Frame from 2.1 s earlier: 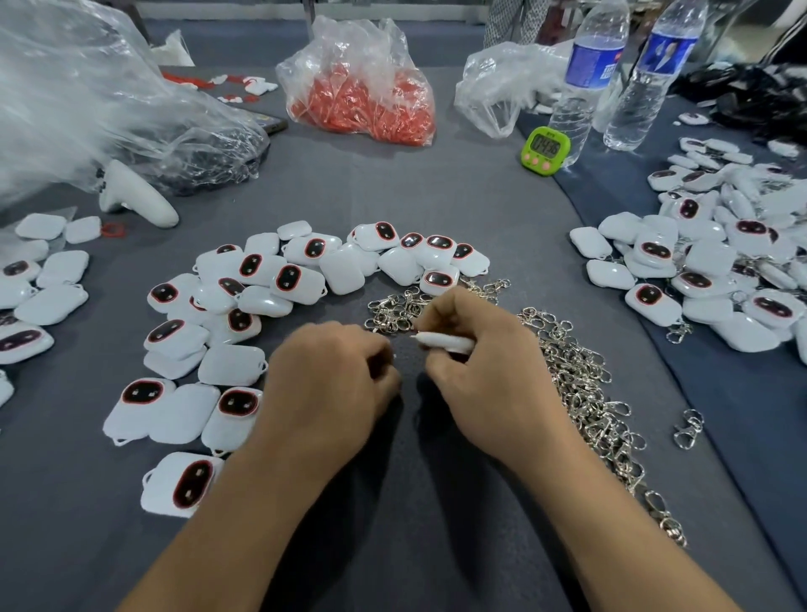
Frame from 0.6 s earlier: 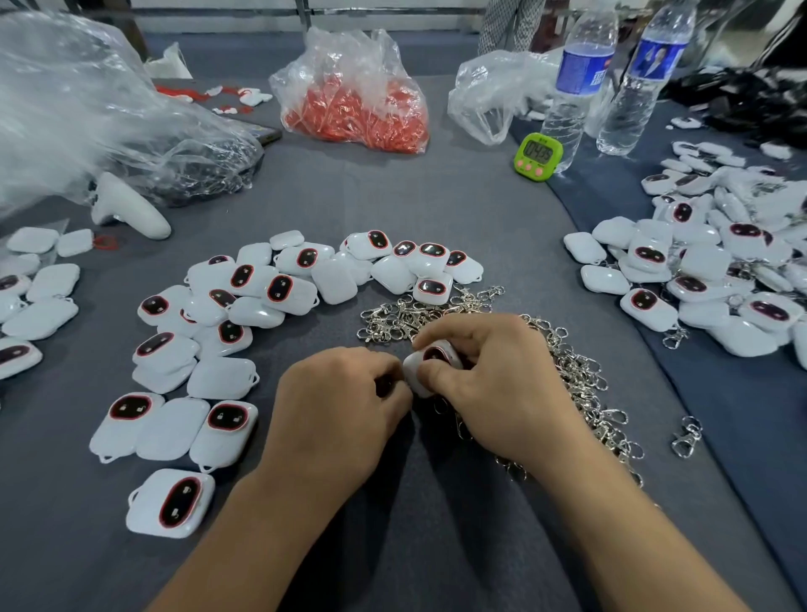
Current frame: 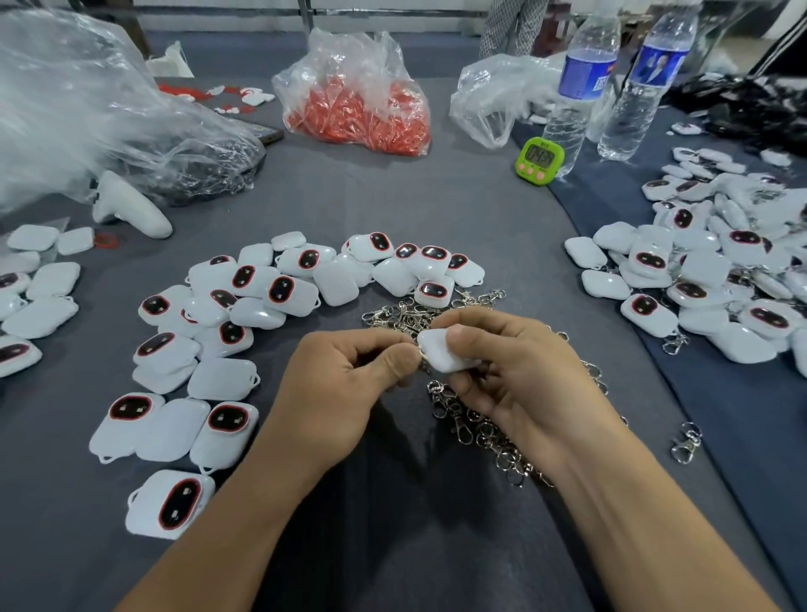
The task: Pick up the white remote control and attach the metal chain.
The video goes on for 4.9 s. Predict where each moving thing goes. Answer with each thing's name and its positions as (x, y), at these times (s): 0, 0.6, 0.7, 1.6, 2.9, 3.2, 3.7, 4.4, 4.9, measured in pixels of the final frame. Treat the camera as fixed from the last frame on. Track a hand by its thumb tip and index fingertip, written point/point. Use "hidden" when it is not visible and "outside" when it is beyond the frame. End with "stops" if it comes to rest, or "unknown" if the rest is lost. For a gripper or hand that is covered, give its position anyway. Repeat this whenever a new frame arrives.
white remote control with black and red button panel: (446, 350) (455, 347) (455, 356) (458, 365) (432, 361) (429, 364) (449, 353) (440, 347) (450, 334)
metal keychain clasp: (420, 358) (393, 348) (395, 351) (416, 380) (404, 373) (402, 371) (421, 364) (408, 361) (419, 338)
left hand: (422, 348)/(427, 341) (396, 344)/(395, 343) (396, 345)/(397, 346) (417, 379)/(419, 371) (400, 383)/(402, 379) (401, 378)/(396, 384) (430, 366)/(428, 357) (410, 362)/(414, 370) (423, 341)/(439, 353)
right hand: (442, 341)/(434, 334) (443, 345)/(439, 337) (438, 361)/(436, 353) (424, 362)/(410, 362) (432, 362)/(422, 348) (427, 368)/(420, 350) (452, 358)/(441, 335) (439, 353)/(432, 326) (450, 342)/(439, 311)

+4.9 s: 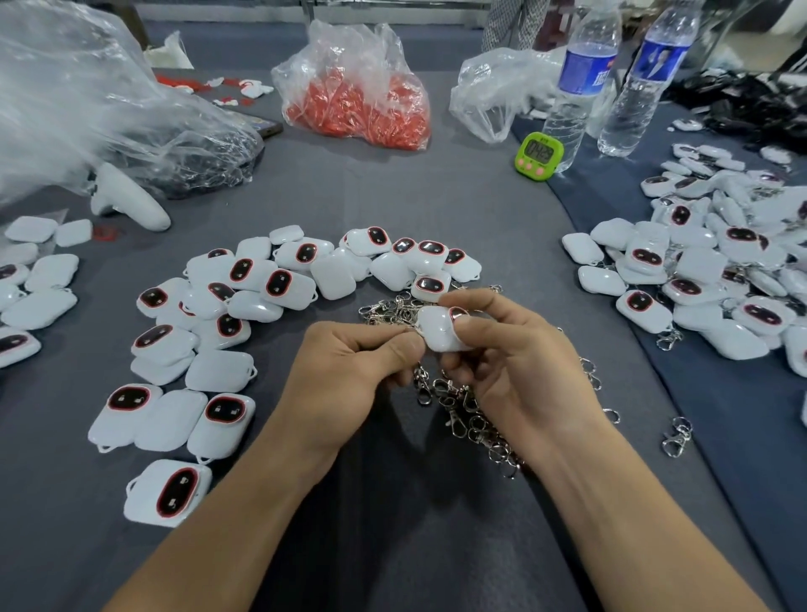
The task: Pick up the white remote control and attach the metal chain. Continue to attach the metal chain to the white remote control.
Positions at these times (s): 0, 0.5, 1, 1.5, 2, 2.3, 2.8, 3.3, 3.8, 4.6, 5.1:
white remote control with black and red button panel: (430, 286) (430, 286) (430, 286) (430, 286) (430, 286) (430, 286) (459, 312) (465, 320) (348, 337) (435, 320) (463, 326)
metal keychain clasp: hidden hidden hidden hidden hidden hidden (379, 317) (346, 310) (298, 261) (393, 328) (414, 328)
left hand: (419, 335)/(434, 347) (412, 333)/(425, 330) (406, 357)/(395, 382) (409, 368)/(392, 393) (405, 341)/(388, 294) (404, 348)/(405, 323) (364, 299)/(375, 315) (334, 319)/(348, 298) (283, 270)/(285, 267) (382, 327)/(402, 315) (384, 318)/(397, 321)
right hand: (445, 337)/(435, 306) (446, 336)/(436, 307) (425, 340)/(418, 319) (419, 344)/(415, 327) (651, 245)/(576, 235) (437, 325)/(451, 256) (461, 320)/(461, 328) (467, 340)/(446, 274) (338, 351)/(341, 334) (399, 340)/(399, 318) (418, 325)/(416, 307)

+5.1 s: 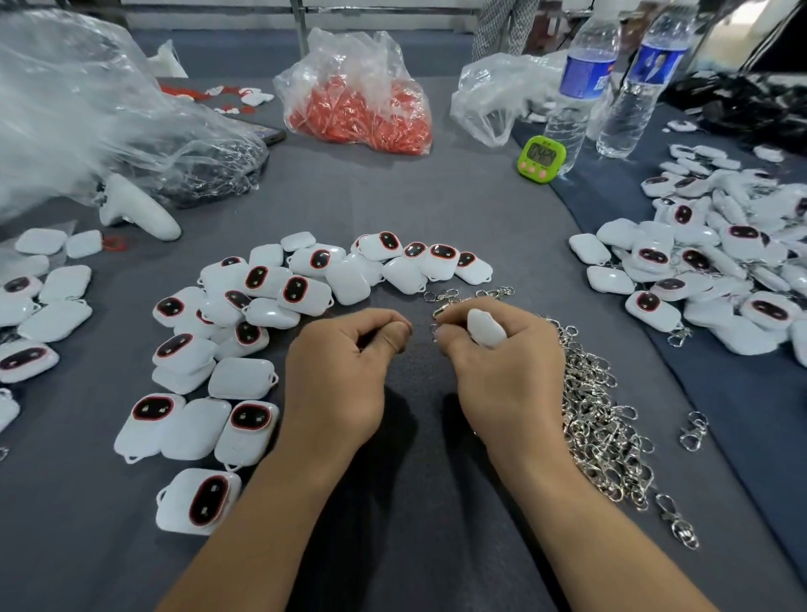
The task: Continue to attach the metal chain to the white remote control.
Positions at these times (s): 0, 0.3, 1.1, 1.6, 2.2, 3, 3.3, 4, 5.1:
white remote control with black and red button panel: (485, 328) (488, 324) (488, 322) (480, 326) (460, 340) (469, 330) (473, 331) (466, 343) (440, 346)
metal keychain clasp: (435, 331) (426, 334) (417, 329) (421, 335) (417, 352) (417, 332) (425, 341) (417, 345) (419, 367)
left hand: (405, 322)/(419, 324) (428, 350)/(437, 323) (404, 323)/(412, 312) (416, 331)/(425, 321) (408, 334)/(419, 328) (406, 334)/(412, 318) (417, 340)/(427, 329) (417, 358)/(427, 354) (417, 380)/(427, 362)
right hand: (439, 328)/(437, 310) (429, 330)/(429, 318) (431, 342)/(427, 326) (423, 334)/(421, 332) (424, 337)/(426, 346) (420, 333)/(420, 334) (426, 334)/(422, 334) (427, 339)/(418, 345) (443, 341)/(432, 324)

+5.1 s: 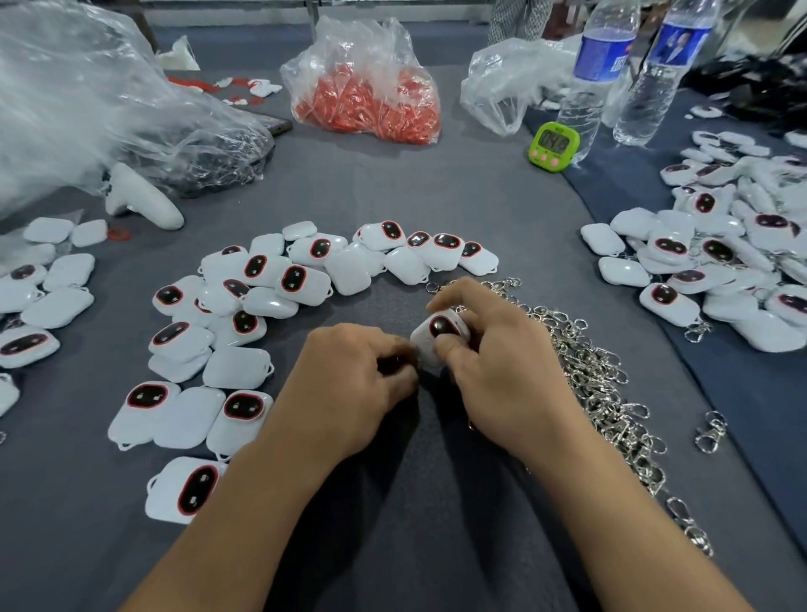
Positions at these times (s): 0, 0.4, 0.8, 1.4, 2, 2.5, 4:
white remote control with black and red button panel: (439, 337) (442, 342) (450, 328) (444, 336) (445, 331) (453, 313) (448, 321)
metal keychain clasp: (417, 358) (418, 366) (420, 344) (419, 353) (417, 350) (433, 362) (426, 347)
left hand: (415, 372)/(425, 354) (416, 365)/(425, 351) (409, 342)/(425, 336) (422, 356)/(408, 370) (411, 358)/(395, 384) (433, 324)/(448, 350) (426, 346)/(405, 379)
right hand: (442, 332)/(430, 314) (441, 330)/(432, 316) (458, 327)/(449, 310) (448, 332)/(444, 315) (448, 326)/(444, 309) (457, 313)/(451, 292) (451, 311)/(445, 295)

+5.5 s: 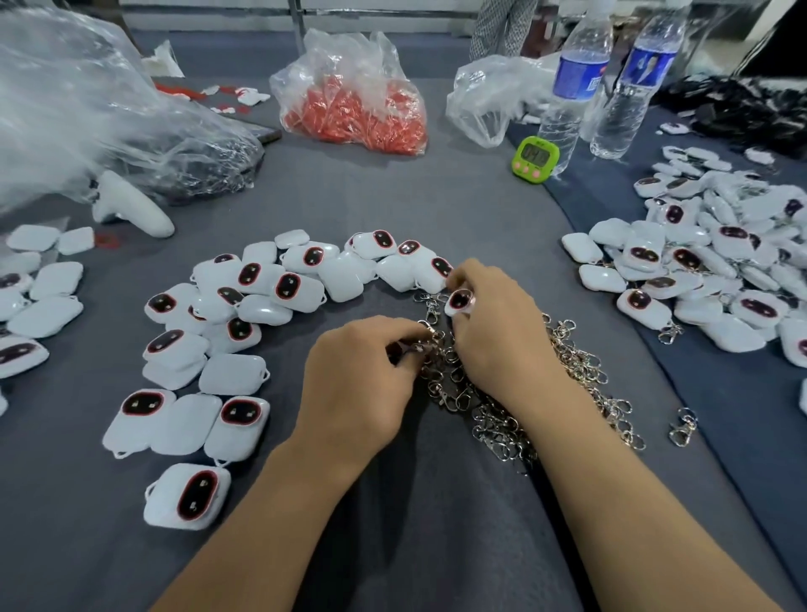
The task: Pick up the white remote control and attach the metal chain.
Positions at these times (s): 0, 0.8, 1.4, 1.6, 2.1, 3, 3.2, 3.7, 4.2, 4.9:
white remote control with black and red button panel: (460, 302) (453, 330) (466, 328) (462, 330) (455, 338) (460, 332) (463, 334) (462, 338) (467, 334) (468, 334)
metal keychain clasp: (426, 338) (407, 350) (415, 348) (418, 354) (421, 358) (402, 331) (415, 338) (415, 353) stops
left hand: (422, 351)/(433, 331) (404, 315)/(413, 310) (407, 316)/(420, 307) (418, 315)/(434, 303) (421, 340)/(419, 325) (396, 320)/(409, 312) (413, 323)/(415, 305) (414, 344)/(416, 331) (408, 360)/(417, 349) (407, 362)/(417, 352)
right hand: (459, 312)/(447, 289) (408, 336)/(405, 304) (413, 321)/(416, 329) (416, 324)/(417, 336) (421, 336)/(415, 335) (404, 324)/(403, 319) (411, 326)/(410, 327) (419, 330)/(414, 333) (417, 335)/(410, 335) (415, 340)/(410, 341)

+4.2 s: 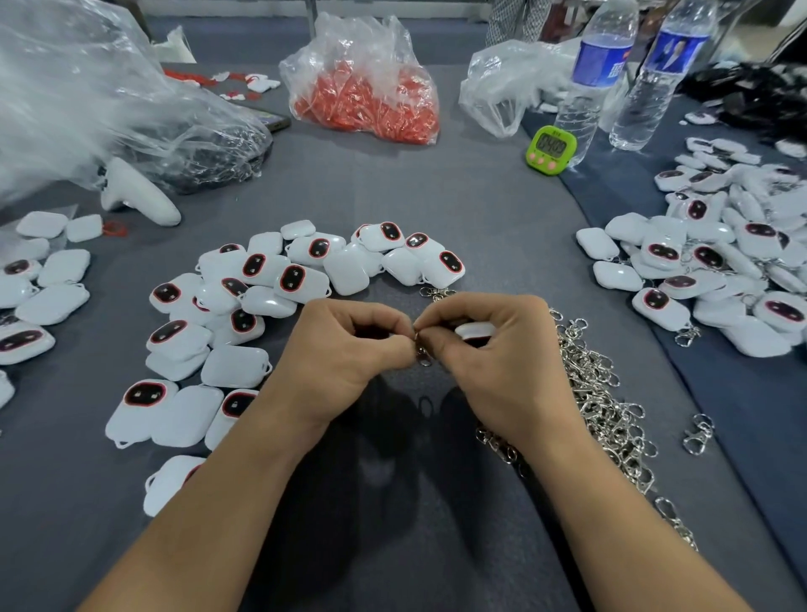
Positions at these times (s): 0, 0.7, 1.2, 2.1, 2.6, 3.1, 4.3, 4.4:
white remote control with black and red button panel: (474, 332) (475, 332) (475, 330) (455, 313) (446, 332) (447, 339) (452, 336) (454, 335)
metal keychain clasp: (422, 351) (420, 356) (415, 344) (407, 359) (418, 355) hidden (422, 332) (423, 334)
left hand: (412, 356)/(422, 346) (411, 359)/(422, 349) (411, 337)/(420, 333) (429, 356)/(423, 346) (431, 359)/(428, 352) (424, 365)/(410, 376) (421, 358)/(408, 365) (419, 348)/(416, 353)
right hand: (422, 331)/(415, 332) (420, 337)/(415, 338) (422, 331)/(416, 329) (439, 313)/(434, 295) (432, 335)/(428, 328) (435, 341)/(430, 338) (436, 340)/(434, 331) (445, 342)/(436, 326)

